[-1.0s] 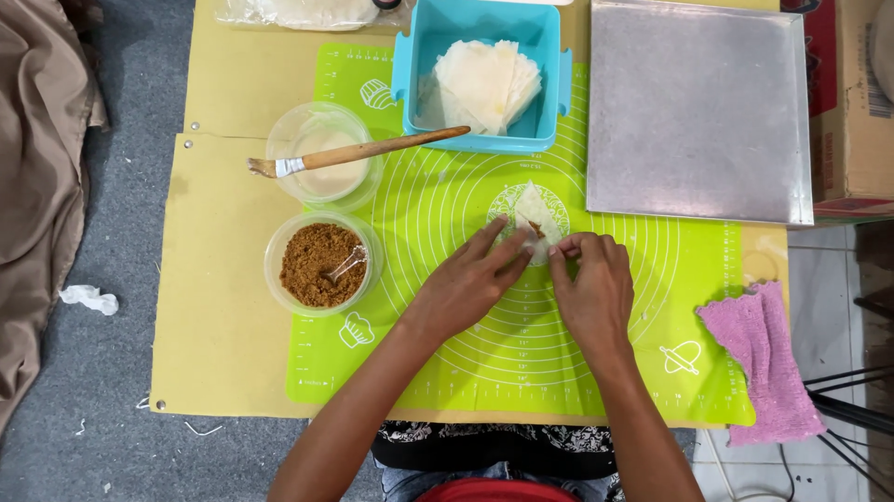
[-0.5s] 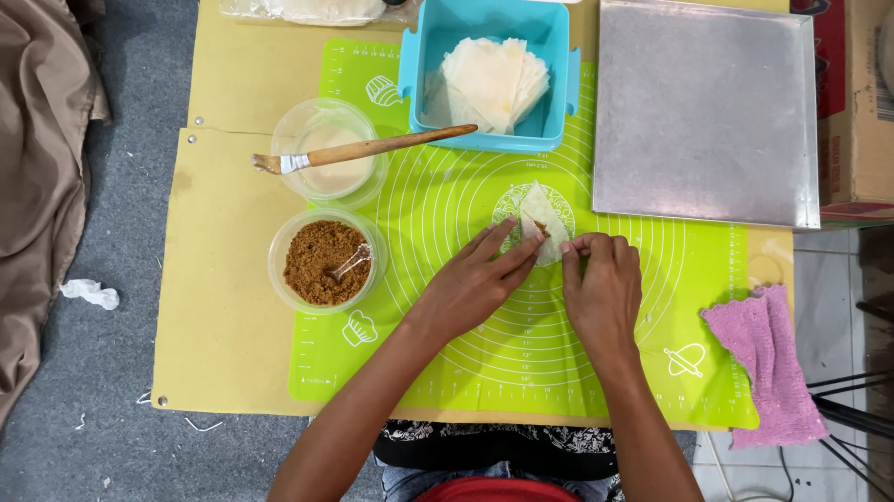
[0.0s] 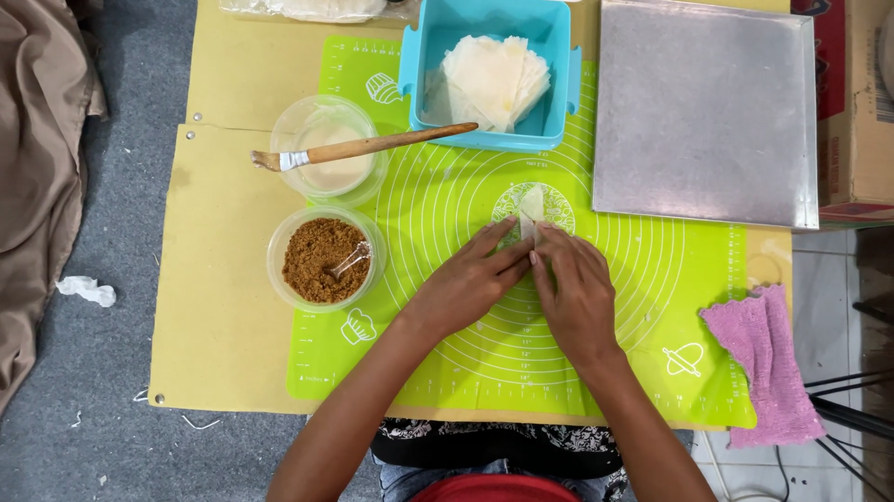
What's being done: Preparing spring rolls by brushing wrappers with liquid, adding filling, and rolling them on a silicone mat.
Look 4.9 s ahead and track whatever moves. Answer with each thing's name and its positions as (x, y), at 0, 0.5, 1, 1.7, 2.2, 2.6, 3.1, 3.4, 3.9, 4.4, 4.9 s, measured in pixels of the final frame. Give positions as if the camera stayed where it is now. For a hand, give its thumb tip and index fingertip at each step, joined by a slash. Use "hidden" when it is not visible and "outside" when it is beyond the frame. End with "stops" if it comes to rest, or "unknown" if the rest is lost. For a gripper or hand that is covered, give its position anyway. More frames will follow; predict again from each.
left hand: (509, 271)/(534, 259) (504, 260)/(528, 246) (512, 267)/(525, 263) (515, 266)/(529, 259) (515, 265)/(529, 258) (531, 268)/(537, 255) (533, 252)/(528, 254) (530, 271)/(524, 259) (526, 251)/(525, 251) (528, 256)/(528, 247) (527, 248)/(533, 238)
right hand: (528, 253)/(535, 250) (537, 259)/(534, 250) (558, 262)/(540, 253) (544, 178)/(545, 203) (569, 175)/(560, 154) (568, 254)/(551, 241) (559, 263)/(553, 257) (553, 250)/(548, 243) (547, 263)/(544, 249) (551, 253)/(542, 248) (549, 246)/(541, 246)

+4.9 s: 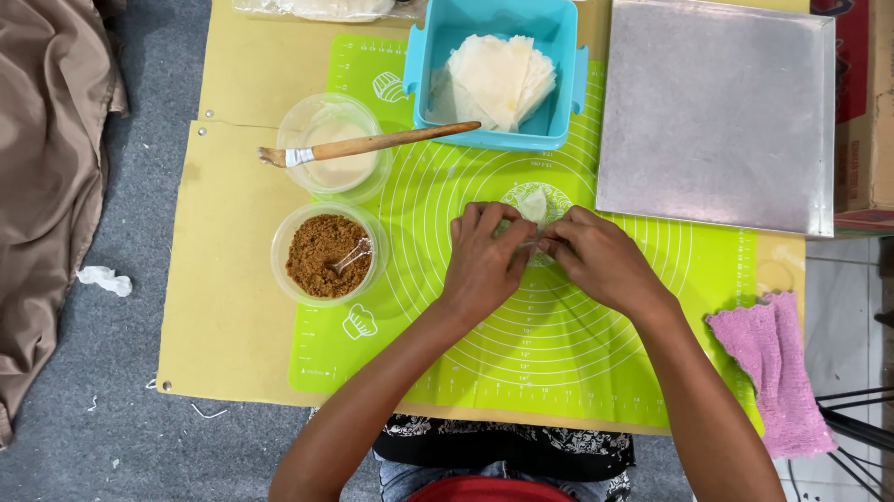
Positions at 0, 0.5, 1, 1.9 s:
right hand: (549, 246)/(541, 246) (551, 242)/(545, 225) (559, 188)/(558, 199) (562, 259)/(548, 254)

